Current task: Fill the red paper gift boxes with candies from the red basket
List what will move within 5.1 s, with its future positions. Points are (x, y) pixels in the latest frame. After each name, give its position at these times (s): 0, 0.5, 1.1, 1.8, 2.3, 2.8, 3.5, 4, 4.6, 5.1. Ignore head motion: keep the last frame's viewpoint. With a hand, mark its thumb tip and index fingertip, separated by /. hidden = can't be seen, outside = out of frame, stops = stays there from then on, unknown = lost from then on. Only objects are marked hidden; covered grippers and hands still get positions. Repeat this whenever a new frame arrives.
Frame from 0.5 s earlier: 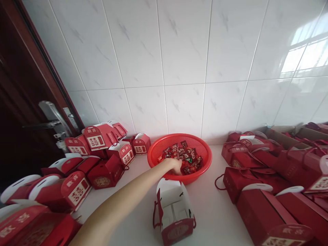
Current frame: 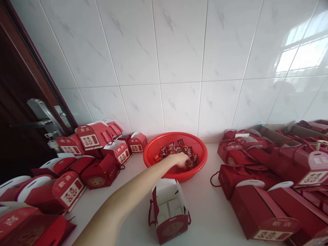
pink and dark red wrapped candies: hidden hidden (178, 147) (189, 148) stops
left hand: (184, 170)/(188, 169) (169, 159)/(176, 147) (177, 158)/(181, 141) (170, 154)/(169, 150) (168, 163)/(170, 158) (170, 156)/(170, 152) (177, 160)/(174, 160) (173, 154)/(170, 155) (188, 171)/(193, 161) (175, 157)/(177, 154)

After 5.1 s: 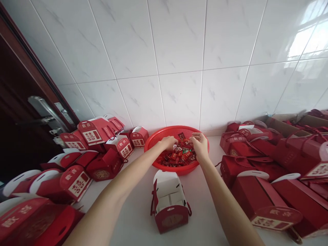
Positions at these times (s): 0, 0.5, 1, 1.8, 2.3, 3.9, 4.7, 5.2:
left hand: (176, 150)/(178, 147) (185, 163)/(185, 161) (175, 148)/(181, 145) (182, 156)/(187, 157) (179, 166)/(192, 164) (173, 167)/(181, 163) (169, 152)/(175, 143) (172, 167)/(178, 163)

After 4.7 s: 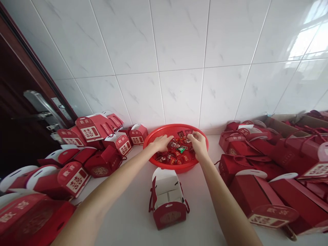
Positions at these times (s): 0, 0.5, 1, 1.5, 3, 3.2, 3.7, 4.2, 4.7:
left hand: (168, 150)/(174, 142) (171, 165)/(176, 161) (163, 165)/(172, 158) (171, 161)/(177, 159) (164, 162)/(171, 159) (164, 162)/(169, 160) (166, 163)/(165, 159) (170, 141)/(173, 137) (170, 148)/(175, 149)

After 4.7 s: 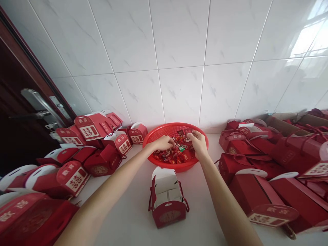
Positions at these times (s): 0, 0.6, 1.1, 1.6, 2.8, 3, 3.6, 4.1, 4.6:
pink and dark red wrapped candies: (188, 137) (190, 133) (191, 134) (191, 135) (190, 135) (190, 135) (192, 135) (196, 132) (196, 133)
left hand: (170, 146)/(175, 148) (186, 131)/(187, 126) (179, 166)/(183, 162) (172, 155)/(172, 153) (180, 160)/(178, 157) (178, 140)/(175, 144) (183, 133)/(182, 133) (186, 139)/(186, 138) (186, 150)/(184, 149)
right hand: (187, 133)/(188, 135) (188, 131)/(190, 133) (190, 131)/(192, 133) (189, 131)/(191, 133) (189, 132)/(191, 135) (189, 131)/(191, 134) (190, 131)/(193, 134) (195, 130)/(198, 133) (195, 130)/(197, 132)

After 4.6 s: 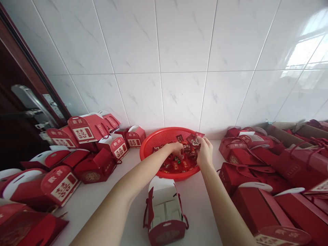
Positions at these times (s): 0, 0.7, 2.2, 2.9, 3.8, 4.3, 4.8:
pink and dark red wrapped candies: (197, 140) (191, 143) (200, 138) (187, 150) (181, 177) (190, 172) (193, 166)
red candy with white label: hidden hidden (195, 135) (176, 144) (167, 173) (176, 166) (181, 159)
small red wrapped candy: hidden hidden (179, 147) (160, 156) (156, 174) (162, 166) (163, 174)
right hand: (197, 137)/(198, 139) (190, 138)/(192, 141) (199, 135)/(200, 139) (186, 145)/(186, 147) (181, 177)/(182, 176) (189, 169)/(191, 171) (192, 162)/(186, 162)

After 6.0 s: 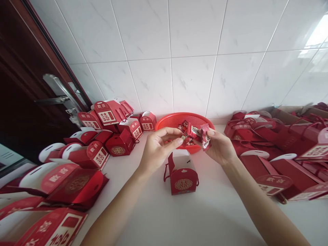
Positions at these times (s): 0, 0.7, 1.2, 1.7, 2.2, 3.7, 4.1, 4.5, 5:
pink and dark red wrapped candies: (205, 135) (209, 134) (207, 135) (205, 135) (200, 138) (200, 136) (196, 137) (190, 143) (179, 160)
red candy with white label: (195, 131) (200, 127) (197, 129) (193, 132) (188, 136) (181, 158) hidden hidden hidden
small red wrapped candy: (184, 139) (188, 138) (189, 139) (182, 150) hidden hidden hidden hidden hidden
left hand: (185, 139)/(182, 134) (185, 140)/(185, 138) (181, 141)/(188, 144) (182, 150)/(184, 144) (183, 144)/(186, 131) (179, 151)/(186, 150) (179, 144)/(184, 143) (175, 156)/(176, 152) (168, 157)/(176, 150)
right hand: (205, 131)/(203, 133) (210, 128)/(206, 129) (208, 131)/(205, 133) (204, 134)/(203, 135) (199, 137)/(199, 139) (198, 135)/(197, 136) (195, 136)/(193, 132) (189, 140)/(191, 139) (182, 158)/(176, 155)

